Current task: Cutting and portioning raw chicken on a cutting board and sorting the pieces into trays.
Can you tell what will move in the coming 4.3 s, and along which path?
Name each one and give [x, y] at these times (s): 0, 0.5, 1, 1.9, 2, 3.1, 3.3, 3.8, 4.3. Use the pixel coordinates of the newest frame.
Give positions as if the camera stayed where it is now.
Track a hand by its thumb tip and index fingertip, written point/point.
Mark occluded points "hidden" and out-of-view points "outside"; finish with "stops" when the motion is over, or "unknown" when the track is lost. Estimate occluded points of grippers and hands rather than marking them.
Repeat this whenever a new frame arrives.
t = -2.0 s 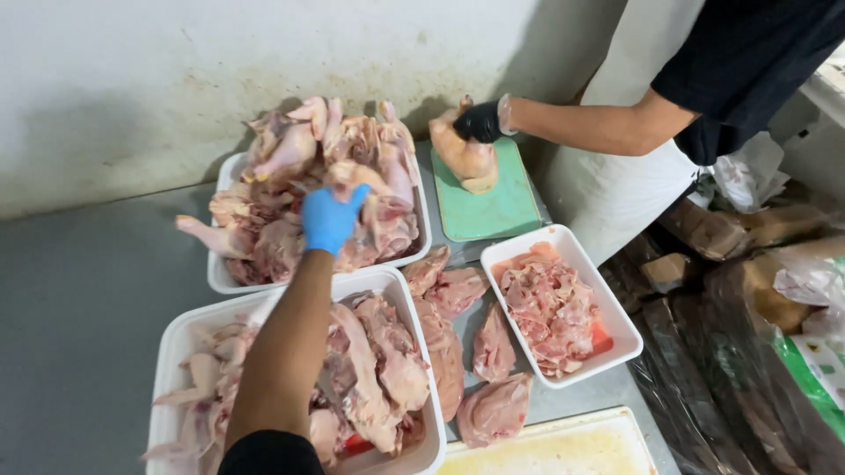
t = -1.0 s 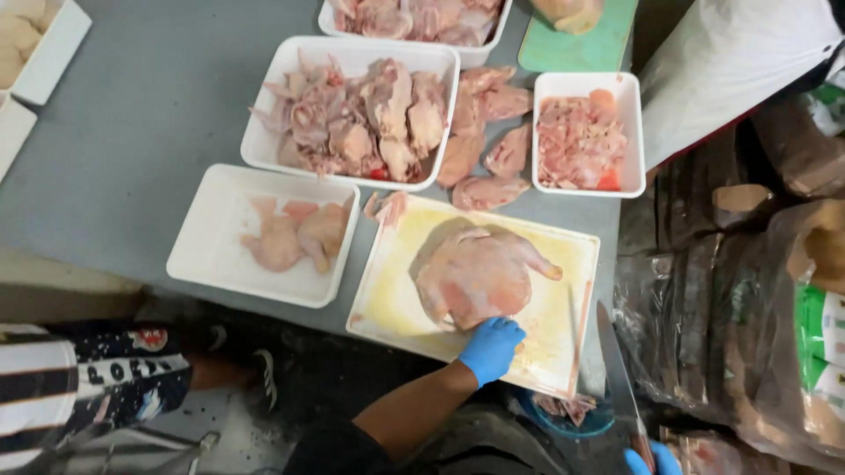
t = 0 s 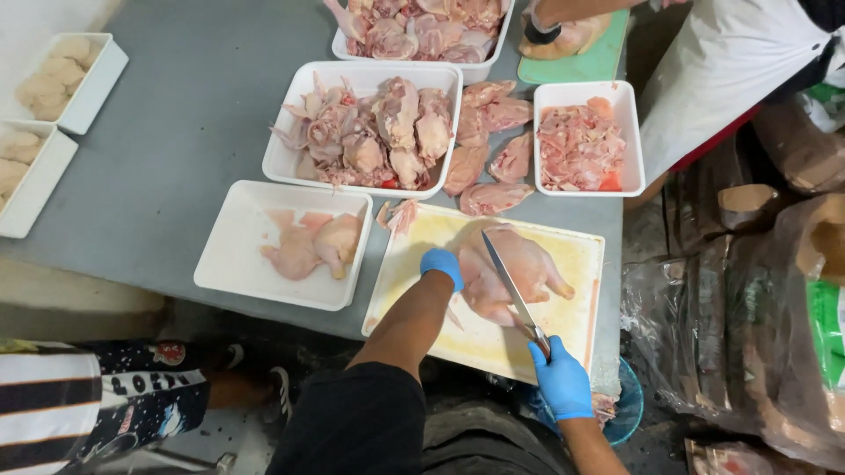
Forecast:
whole raw chicken: [504, 272] [505, 279] [523, 278] [535, 275] [541, 277] [523, 272] [527, 270] [530, 266] [522, 270]
large kitchen knife: [514, 293] [543, 279] [551, 278] [664, 418] [685, 439] outside outside outside outside
left hand: [457, 284]/[451, 267] [460, 317]/[459, 300] [493, 310]/[491, 284] [542, 315]/[534, 307] [577, 356]/[579, 337] [567, 310]/[575, 289] [564, 307]/[569, 290] [569, 314]/[569, 294] [565, 317]/[559, 304]
right hand: [532, 345]/[544, 353] [554, 330]/[574, 337] [562, 336]/[581, 343] outside outside outside outside outside outside

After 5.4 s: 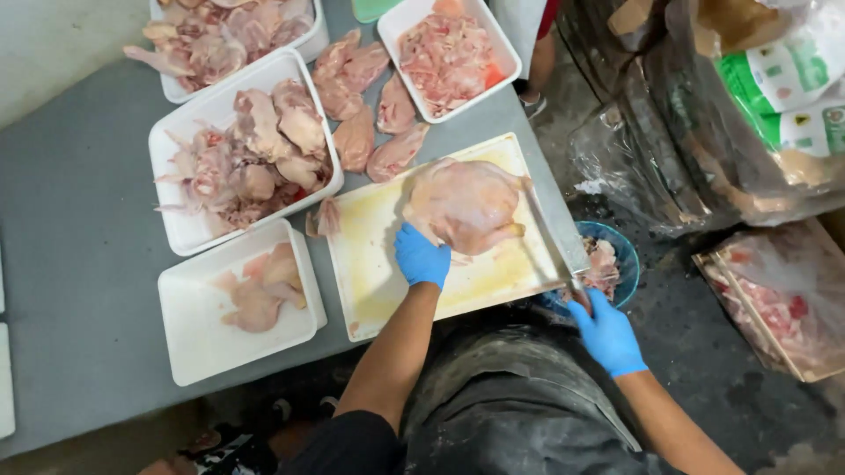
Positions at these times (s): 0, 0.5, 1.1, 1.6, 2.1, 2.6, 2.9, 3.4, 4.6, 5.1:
whole raw chicken: [462, 205] [458, 212] [465, 225] [476, 224] [487, 221] [493, 218] [498, 219] [498, 219] [481, 217] [471, 215]
large kitchen knife: [557, 251] [484, 205] [493, 266] [476, 265] [457, 259] [481, 264] [488, 267] [566, 315] [466, 218] [471, 262]
raw chicken wing: hidden hidden hidden hidden hidden [459, 284] [429, 307] hidden hidden hidden
left hand: [441, 247]/[407, 225] [455, 272]/[443, 262] [447, 274]/[441, 272] [453, 278]/[444, 269] [463, 276]/[452, 263] [458, 276]/[450, 264] [424, 296]/[422, 295] [307, 208]/[308, 203] [473, 270]/[456, 264] [456, 265]/[447, 256]
right hand: [570, 303]/[579, 300] [528, 245]/[547, 247] [534, 288]/[553, 282] [515, 288]/[534, 282] [493, 284]/[511, 281] [512, 291]/[538, 288] [517, 299]/[529, 297] [589, 362]/[599, 372] [504, 250]/[521, 245] [507, 298]/[527, 292]

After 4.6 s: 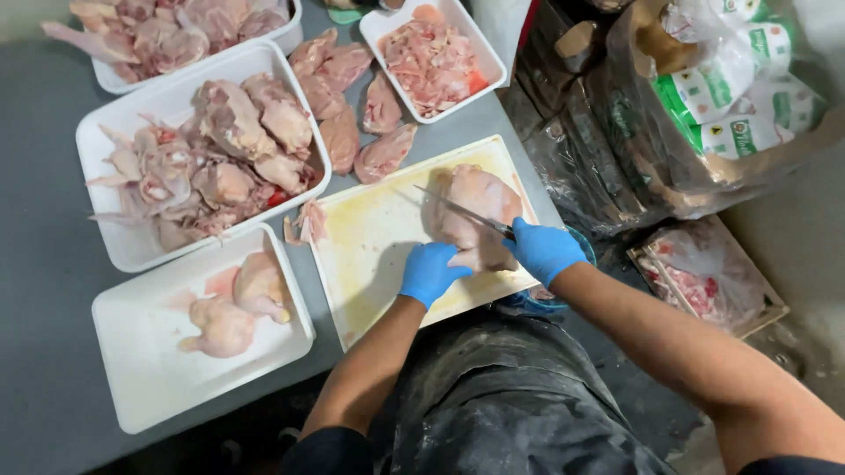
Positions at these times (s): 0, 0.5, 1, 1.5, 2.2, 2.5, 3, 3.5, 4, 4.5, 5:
whole raw chicken: [478, 214] [465, 213] [474, 223] [462, 228] [450, 211] [459, 223] [411, 235] [435, 207] [429, 193] [454, 195] [461, 207]
large kitchen knife: [467, 214] [473, 258] [471, 282] [478, 301] [479, 306] [553, 281] [587, 266] [585, 231] [498, 224] [527, 235] [518, 266]
raw chicken wing: hidden hidden hidden [442, 279] [131, 147] [135, 162] stops
left hand: [471, 267]/[451, 263] [450, 264]/[440, 256] [445, 283]/[440, 283] [417, 292]/[417, 296] [150, 168]/[102, 164] [469, 224]/[461, 176] [404, 225]/[370, 207] [420, 238]/[394, 214] [422, 227]/[401, 206] [439, 198]/[418, 184] [436, 213]/[423, 219]
right hand: [509, 242]/[522, 237] [516, 288]/[532, 282] [492, 309]/[512, 306] [504, 339]/[522, 335] [508, 347]/[522, 352] [575, 331]/[582, 340] [608, 310]/[615, 322] [633, 263]/[639, 257] [539, 267]/[541, 266] [569, 277]/[574, 284] [554, 296]/[564, 298]

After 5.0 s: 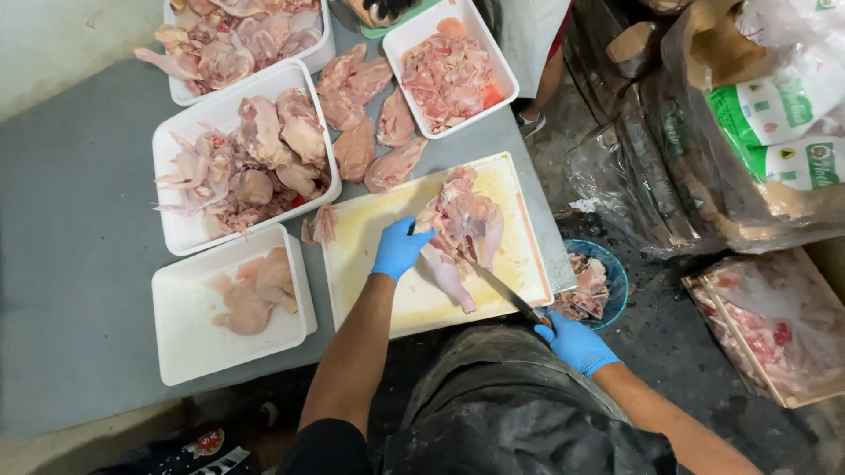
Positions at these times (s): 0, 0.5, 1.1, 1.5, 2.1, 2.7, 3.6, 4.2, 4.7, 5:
whole raw chicken: [462, 227] [449, 232] [447, 230] [439, 227] [451, 224] [451, 224] [395, 241] [412, 241] [410, 237] [428, 231]
large kitchen knife: [507, 293] [504, 293] [502, 301] [490, 295] [492, 299] [488, 295] [531, 293] [542, 265] [495, 265] [484, 255]
small chicken scrap: hidden hidden hidden [401, 227] [421, 223] hidden hidden hidden hidden hidden
left hand: [431, 233]/[422, 236] [415, 243]/[417, 250] [431, 250]/[435, 228] [413, 240]/[409, 222] [442, 240]/[442, 205] [503, 239]/[500, 203] [404, 292]/[390, 273] [404, 279]/[392, 240] [390, 251]/[386, 233] [422, 254]/[400, 228]
right hand: [537, 328]/[550, 331] [530, 329]/[546, 331] [518, 326]/[535, 326] [514, 328]/[529, 329] [506, 328]/[521, 331] [513, 336]/[520, 336] [577, 329]/[581, 320] [579, 318]/[584, 318] [539, 305]/[543, 297] [526, 300]/[535, 299]

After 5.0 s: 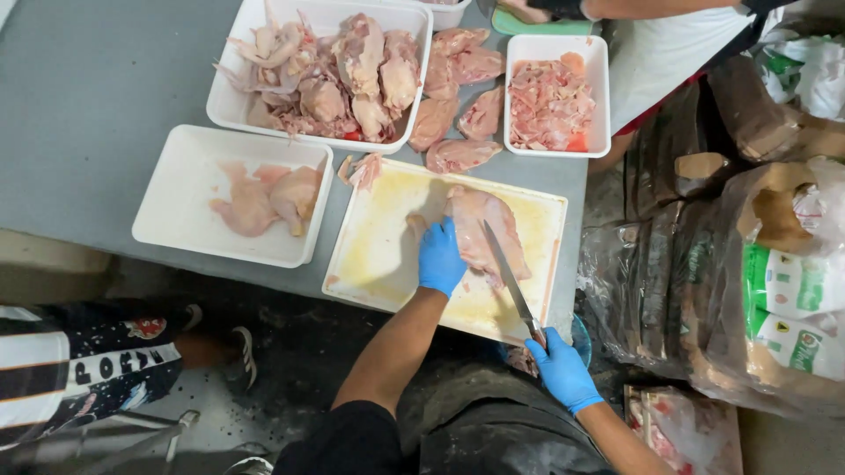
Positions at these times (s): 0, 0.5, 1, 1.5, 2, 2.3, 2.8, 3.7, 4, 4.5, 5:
whole raw chicken: [482, 235] [489, 234] [511, 230] [498, 207] [474, 189] [476, 195] [491, 228] [476, 204] [488, 208] [472, 197] [467, 219]
large kitchen knife: [511, 282] [513, 276] [525, 279] [511, 279] [495, 290] [499, 247] [492, 256] [483, 255] [479, 228] [480, 256] [469, 254]
left hand: [451, 251]/[446, 217] [439, 249]/[444, 232] [471, 259]/[463, 248] [452, 244]/[452, 232] [427, 223]/[429, 217] [428, 224]/[433, 204] [432, 249]/[437, 227] [423, 233]/[429, 218] [432, 219]/[433, 204] [429, 184]/[429, 172] [453, 185]/[453, 173]
right hand: [531, 341]/[537, 345] [527, 320]/[536, 323] [530, 331]/[532, 339] [513, 327]/[513, 340] [508, 339]/[509, 349] [512, 303]/[518, 310] [502, 300]/[503, 308] [493, 279]/[505, 306] [484, 268]/[484, 285] [489, 299]/[484, 316] [473, 279]/[480, 312]

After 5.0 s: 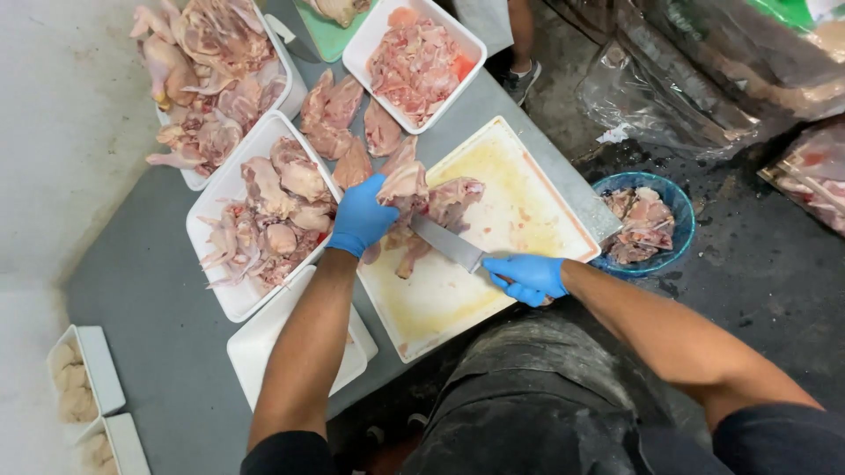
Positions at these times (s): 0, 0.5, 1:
whole raw chicken: [442, 211] [414, 206] [414, 206]
large kitchen knife: [452, 247] [489, 325] [468, 276]
chicken leg quarter: [400, 187] [338, 170] [257, 325]
left hand: [397, 207]/[387, 200] [334, 197]/[323, 185] [245, 330]/[244, 293]
right hand: [475, 260]/[502, 280] [544, 319]/[575, 327] [507, 309]/[516, 303]

